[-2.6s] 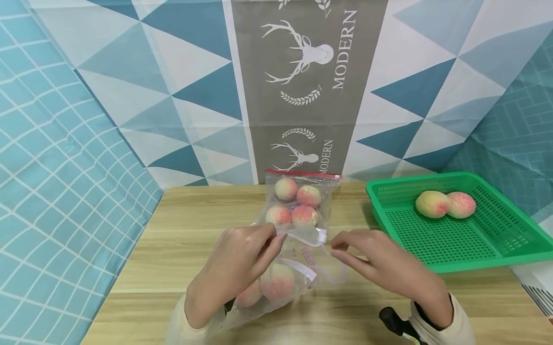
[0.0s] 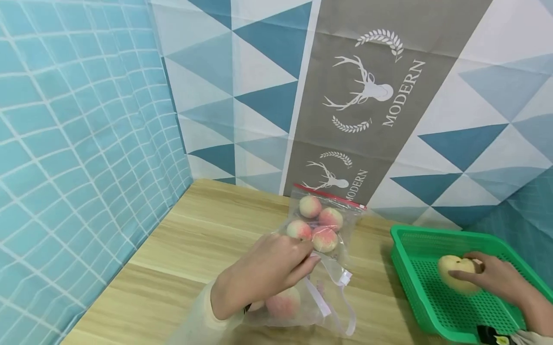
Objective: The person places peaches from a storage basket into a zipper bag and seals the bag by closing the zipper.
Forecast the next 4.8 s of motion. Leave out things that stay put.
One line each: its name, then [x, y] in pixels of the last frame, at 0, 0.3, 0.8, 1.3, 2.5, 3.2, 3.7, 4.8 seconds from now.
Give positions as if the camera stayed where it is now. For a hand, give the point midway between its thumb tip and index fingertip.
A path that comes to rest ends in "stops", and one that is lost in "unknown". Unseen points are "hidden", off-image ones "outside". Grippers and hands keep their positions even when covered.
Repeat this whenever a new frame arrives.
clear zipper bag with pale lilac zipper: [302, 295] [309, 294] [318, 289] [315, 288] [310, 283] [306, 288] [309, 285] [312, 287]
yellow peach with red blush: hidden [447, 277] [435, 262] [428, 261] [353, 296] [345, 277] [342, 287] [315, 293]
left hand: [304, 263] [306, 264] [312, 261] [311, 256] [311, 261] [312, 265] [312, 265] [311, 254]

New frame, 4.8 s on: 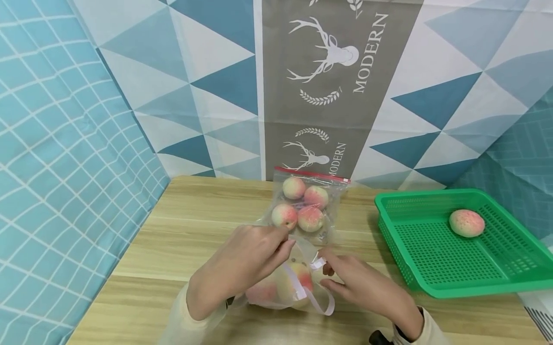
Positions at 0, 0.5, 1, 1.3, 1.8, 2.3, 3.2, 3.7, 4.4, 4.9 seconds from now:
clear zipper bag with pale lilac zipper: [287, 278] [287, 281] [296, 266] [300, 266] [309, 269] [322, 278] [324, 287] [320, 293] [315, 298] [318, 302]
yellow peach with red blush: [296, 282] [298, 288] [301, 265] [303, 249] [293, 256] [305, 266] [297, 254] [289, 257] stops
pink speckled peach: [467, 223] [467, 223] [467, 223] [467, 223] [467, 223] [467, 223] [467, 223] [460, 231] [453, 241] [454, 244]
left hand: [278, 247] [275, 244] [258, 233] [260, 235] [269, 239] [296, 259] [318, 288] [313, 297] [299, 289] [299, 295]
right hand: [314, 275] [316, 290] [334, 263] [342, 258] [351, 260] [378, 248] [450, 226] unknown

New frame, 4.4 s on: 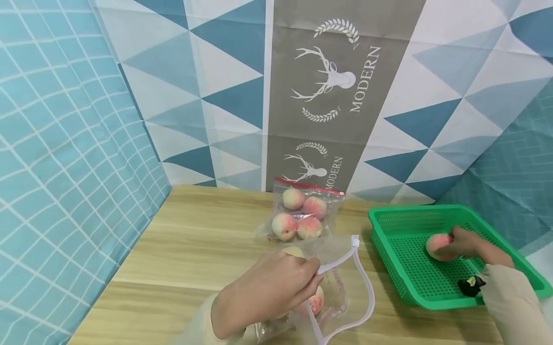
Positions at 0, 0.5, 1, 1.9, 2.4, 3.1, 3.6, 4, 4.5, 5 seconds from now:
clear zipper bag with pale lilac zipper: [321, 289] [325, 292] [323, 295] [322, 282] [313, 283] [317, 283] [323, 288] [319, 285] [311, 261] [320, 272]
pink speckled peach: [441, 246] [444, 247] [424, 252] [397, 251] [347, 273] [344, 257] [346, 261] [339, 268] [348, 271] [366, 275]
left hand: [307, 282] [307, 287] [306, 286] [303, 268] [303, 265] [300, 264] [307, 274] unknown
right hand: [445, 247] [443, 248] [422, 248] [388, 264] [327, 277] [343, 275] [348, 265] [352, 245] [367, 240] [351, 253]

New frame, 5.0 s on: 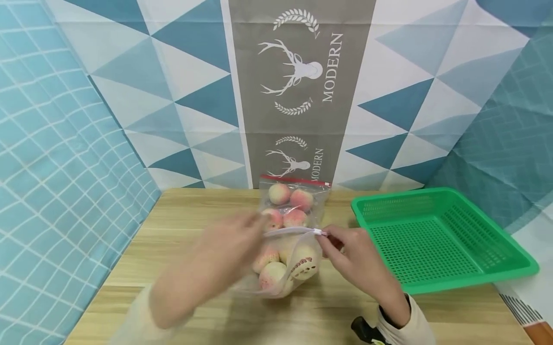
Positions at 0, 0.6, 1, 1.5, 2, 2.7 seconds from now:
clear zipper bag with pale lilac zipper: [283, 263] [295, 273] [287, 270] [275, 271] [263, 267] hidden
pink speckled peach: [302, 261] [312, 268] [306, 269] [298, 266] [290, 270] hidden
left hand: [257, 232] [305, 240] [281, 248] [249, 264] [194, 260] unknown
right hand: [313, 243] [318, 250] [318, 246] [316, 248] [301, 254] unknown

